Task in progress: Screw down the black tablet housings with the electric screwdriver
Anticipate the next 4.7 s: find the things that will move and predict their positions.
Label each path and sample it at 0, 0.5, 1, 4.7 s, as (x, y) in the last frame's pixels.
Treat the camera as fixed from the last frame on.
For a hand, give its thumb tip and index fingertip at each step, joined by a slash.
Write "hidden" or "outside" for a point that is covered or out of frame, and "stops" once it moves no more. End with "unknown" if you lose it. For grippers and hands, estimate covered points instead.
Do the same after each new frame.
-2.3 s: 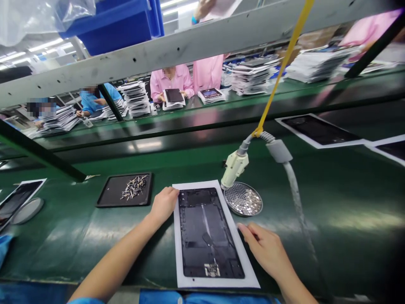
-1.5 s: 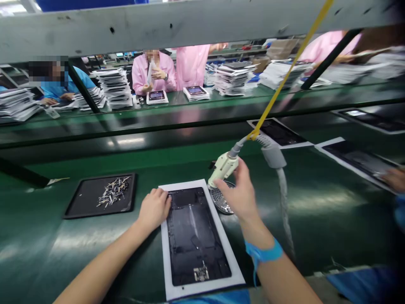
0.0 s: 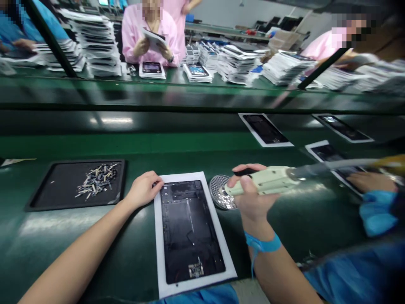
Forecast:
pale green electric screwdriver: (266, 182) (181, 167) (173, 169) (230, 188)
black tablet housing on white sheet: (190, 230) (178, 232) (182, 230) (169, 199)
left hand: (162, 182)/(162, 186) (162, 182)/(165, 184) (160, 181)/(161, 185) (165, 186)/(166, 178)
right hand: (237, 175)/(243, 168) (158, 171)/(163, 162) (154, 175)/(158, 167) (205, 196)/(206, 186)

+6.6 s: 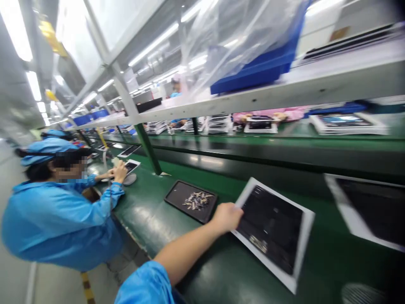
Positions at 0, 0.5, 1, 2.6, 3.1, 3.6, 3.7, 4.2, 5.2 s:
black tablet housing on white sheet: (272, 226) (250, 174) (204, 167) stops
black tablet housing on white sheet: (375, 209) (375, 209) (392, 205) outside outside outside outside outside outside
left hand: (237, 212)/(236, 218) (231, 173)/(228, 172) (332, 200)/(314, 197) (237, 288)/(236, 279) (200, 204)/(201, 206) (205, 201)/(203, 200) (203, 201)/(201, 202) (246, 234)/(235, 236) (244, 230)/(237, 232)

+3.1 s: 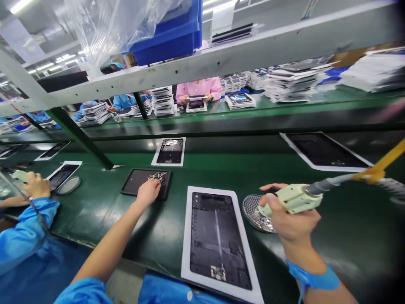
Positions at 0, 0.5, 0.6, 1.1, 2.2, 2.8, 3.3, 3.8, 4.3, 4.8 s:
pale green electric screwdriver: (294, 199) (292, 199) (292, 200) (295, 200) hidden (203, 178) (203, 178) (297, 194) (296, 197) (295, 194)
black tablet housing on white sheet: (217, 239) (217, 239) (217, 239) (217, 233) (217, 235) (215, 236) (216, 237) (216, 234) (215, 232) (216, 208)
left hand: (158, 185)/(159, 186) (162, 181)/(161, 181) (160, 182)/(160, 182) (194, 194)/(187, 199) (193, 193)/(189, 196) (197, 192)/(188, 195) (196, 193)/(189, 195) (194, 187)/(191, 192) (215, 189)/(212, 191) (214, 173)/(213, 176)

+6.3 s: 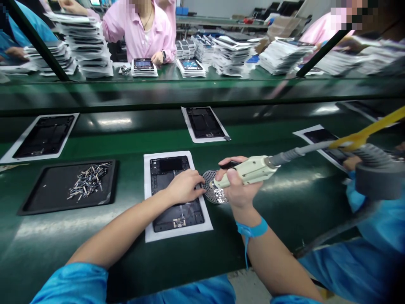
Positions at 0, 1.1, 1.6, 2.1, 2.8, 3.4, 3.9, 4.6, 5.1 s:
pale green electric screwdriver: (249, 171) (253, 180) (251, 180) (255, 182) (248, 182) (226, 180) (226, 179) (231, 181) (208, 211)
left hand: (204, 191)/(204, 186) (206, 190)/(209, 193) (205, 190)/(207, 195) (203, 182)/(205, 189) (196, 182)/(198, 188) (192, 178)/(195, 185) (193, 178)/(195, 185) (192, 178)/(194, 186) (194, 177)/(198, 183)
right hand: (225, 168)/(232, 162) (227, 176)/(233, 166) (226, 178)/(231, 167) (228, 180)/(232, 169) (222, 180)/(227, 169) (206, 179)/(210, 171) (205, 178)/(210, 170) (210, 180)/(214, 171) (191, 220)/(190, 201)

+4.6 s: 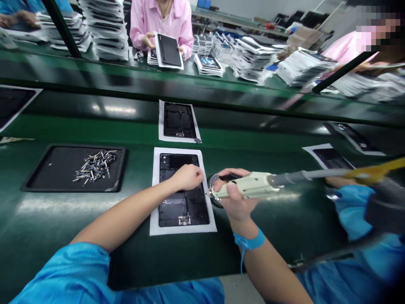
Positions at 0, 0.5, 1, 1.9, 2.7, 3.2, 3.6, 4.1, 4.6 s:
pale green electric screwdriver: (249, 186) (225, 213) (226, 215) (273, 187) (264, 184) (259, 183) (260, 183) (264, 182) (261, 178)
black tablet housing on white sheet: (182, 191) (182, 191) (182, 191) (183, 190) (201, 139) (204, 121) (197, 121) stops
black tablet housing on white sheet: (178, 121) (178, 121) (178, 121) (178, 121) (178, 121) (178, 121) (159, 110) (178, 133) (187, 228)
left hand: (200, 177)/(201, 185) (202, 177)/(205, 183) (203, 176)/(205, 183) (152, 186)/(148, 192) (171, 132)/(170, 130) (179, 120)/(177, 118) (141, 138)/(146, 136) (155, 153)/(159, 155) (192, 280)/(193, 273)
right hand: (226, 182)/(231, 173) (205, 219)/(205, 200) (205, 218)/(204, 200) (247, 179)/(251, 174) (242, 176)/(243, 173) (238, 176)/(242, 172) (239, 176)/(242, 172) stops

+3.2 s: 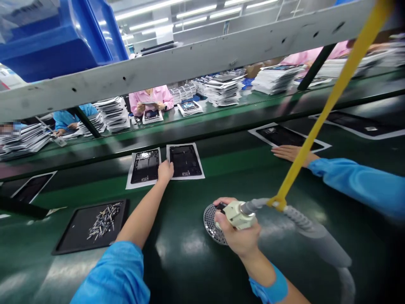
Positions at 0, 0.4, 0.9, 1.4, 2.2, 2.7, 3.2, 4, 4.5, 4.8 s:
black tablet housing on white sheet: (185, 161) (147, 169) stops
black tablet housing on white sheet: (145, 166) (144, 167) (148, 186) (185, 281) (184, 286) (184, 286) (182, 284) (188, 274) (186, 278) (185, 277)
left hand: (171, 162)/(170, 160) (143, 186)/(147, 182) (148, 199)/(154, 200) outside (104, 226)/(109, 226) (93, 223)/(96, 224) (147, 225)/(149, 223) (163, 240)/(163, 228) (157, 222)/(161, 222) (157, 222)/(161, 222)

